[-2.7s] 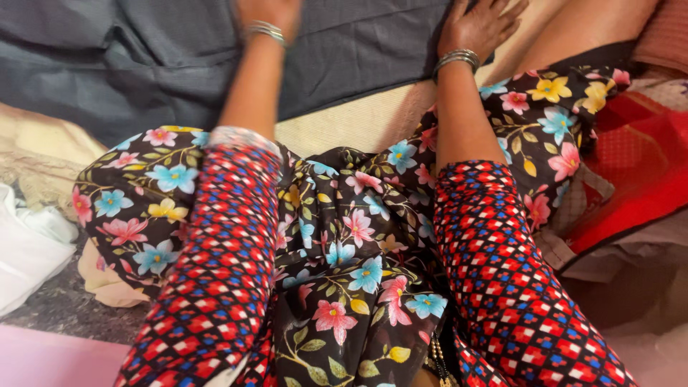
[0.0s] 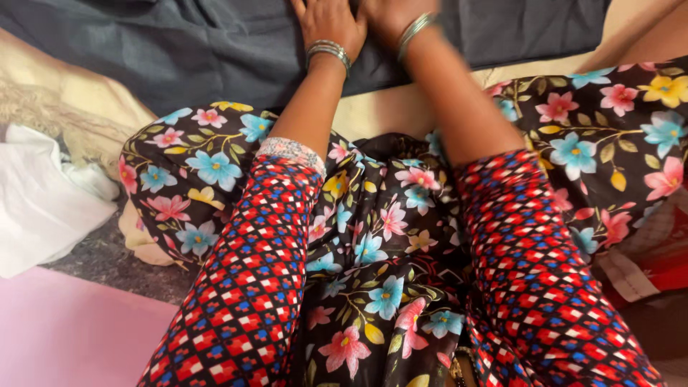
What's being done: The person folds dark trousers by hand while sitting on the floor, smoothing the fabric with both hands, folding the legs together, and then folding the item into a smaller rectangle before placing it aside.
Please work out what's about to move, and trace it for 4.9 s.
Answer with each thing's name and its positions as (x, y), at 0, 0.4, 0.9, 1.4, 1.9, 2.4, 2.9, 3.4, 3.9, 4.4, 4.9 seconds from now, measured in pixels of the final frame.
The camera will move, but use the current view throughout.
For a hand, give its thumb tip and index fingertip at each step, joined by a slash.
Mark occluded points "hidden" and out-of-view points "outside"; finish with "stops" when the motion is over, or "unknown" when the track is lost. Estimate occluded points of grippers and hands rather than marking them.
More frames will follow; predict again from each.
dark grey trousers: hidden (276, 42) (279, 36) (282, 31) outside outside outside outside outside outside outside

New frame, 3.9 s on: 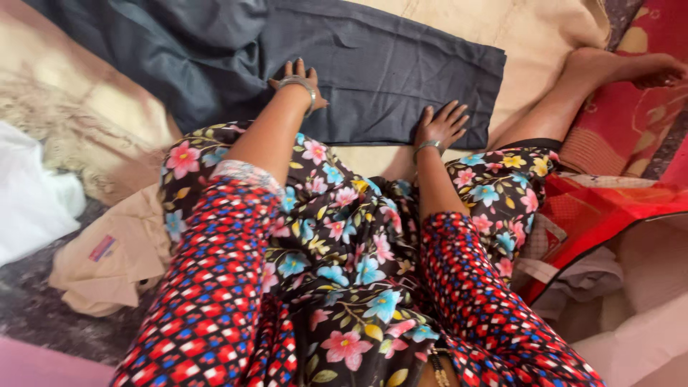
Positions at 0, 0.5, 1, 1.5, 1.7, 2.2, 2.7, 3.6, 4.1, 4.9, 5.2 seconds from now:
dark grey trousers: (274, 62) (262, 55) (275, 64) (265, 51) (270, 51) (289, 62) (279, 69) (251, 84) (239, 77) (283, 97) (309, 95)
left hand: (327, 103)/(311, 68) (355, 137)/(357, 97) (351, 99)/(354, 63) (339, 112)/(324, 69) (357, 145)/(365, 101) (336, 155)/(321, 110) (326, 124)/(308, 102) (323, 80)/(308, 83) (323, 96)/(299, 76) (331, 136)/(319, 122) (336, 158)/(327, 137)
right hand: (430, 107)/(456, 101) (353, 121)/(357, 96) (364, 105)/(374, 78) (434, 116)/(465, 110) (383, 138)/(401, 112) (454, 128)/(490, 136) (470, 123)/(480, 132) (341, 126)/(344, 108) (387, 113)/(408, 105) (460, 141)/(492, 121) (417, 146)/(420, 122)

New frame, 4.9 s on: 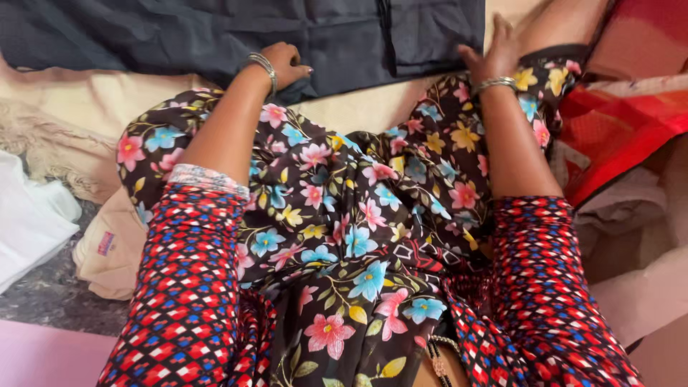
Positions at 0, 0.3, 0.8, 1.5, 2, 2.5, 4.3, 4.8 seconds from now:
dark grey trousers: (247, 38) (273, 29) (275, 32) (254, 33) (268, 23) (264, 24) (256, 26) (273, 44)
left hand: (309, 73)/(295, 60) (318, 97)/(306, 75) (309, 93)/(301, 83) (314, 97)/(301, 84) (318, 93)/(304, 82) (316, 91)/(302, 83) (326, 50)/(316, 42) outside
right hand: (461, 51)/(499, 16) (410, 67)/(409, 36) (419, 58)/(423, 50) (466, 12)/(462, 11) (400, 52)/(398, 35) (407, 32)/(409, 21) unknown

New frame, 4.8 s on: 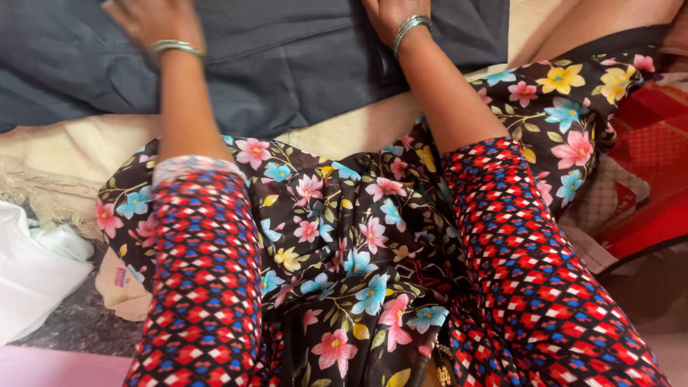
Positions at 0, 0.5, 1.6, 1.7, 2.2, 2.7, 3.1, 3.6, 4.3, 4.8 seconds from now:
dark grey trousers: (253, 59) (256, 41) (224, 20) (222, 27) (270, 41) (302, 41) (242, 49) (237, 40) (229, 43) (216, 39)
left hand: outside (225, 25)/outside (319, 88)/(302, 65) (320, 89)/(304, 64) (337, 112)/(331, 60) (344, 133)/(331, 111) (340, 126)/(324, 114) (311, 41)/(289, 45) (302, 56)/(290, 13) (309, 66)/(303, 27)

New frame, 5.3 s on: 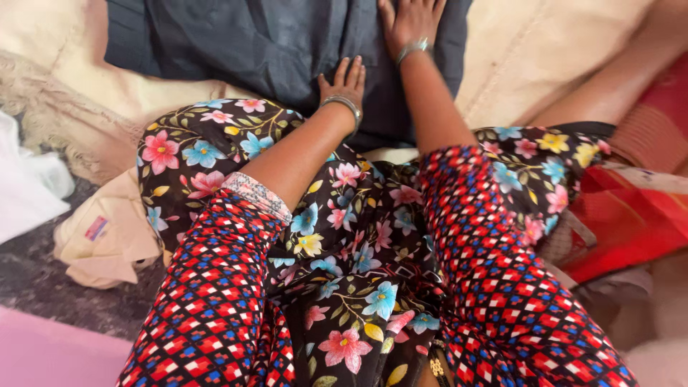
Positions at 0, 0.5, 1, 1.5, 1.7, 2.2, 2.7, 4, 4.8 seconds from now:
dark grey trousers: (292, 52) (294, 51) (287, 58) (300, 53) (306, 57) (294, 61) (291, 55) (294, 40) (280, 30)
left hand: (353, 105)/(361, 65) (376, 115)/(378, 67) (409, 77)/(418, 43) unknown

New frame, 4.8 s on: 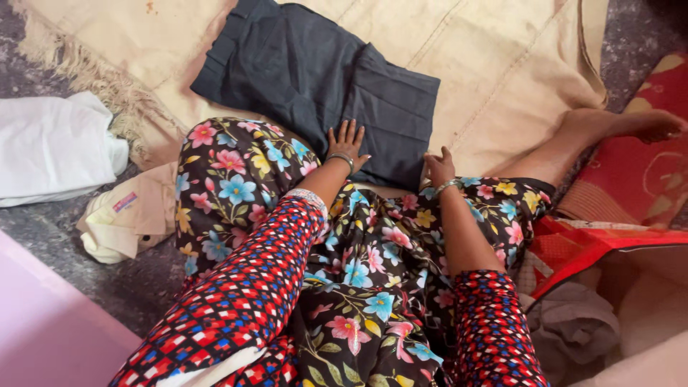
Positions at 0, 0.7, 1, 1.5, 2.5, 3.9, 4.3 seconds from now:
dark grey trousers: (320, 91) (327, 101) (324, 100) (336, 122) (367, 141) (361, 121) (386, 115)
left hand: (370, 156)/(362, 125) (372, 158)/(363, 125) (372, 157)/(363, 124) (386, 155)/(375, 125) (356, 115)/(375, 120) (346, 125)/(332, 106) (358, 140)/(352, 120)
right hand: (422, 150)/(442, 139) (413, 146)/(422, 148) (417, 137)/(417, 137) (427, 130)/(432, 124) (432, 135)/(432, 135) (409, 144)/(425, 136) (439, 134)/(439, 128)

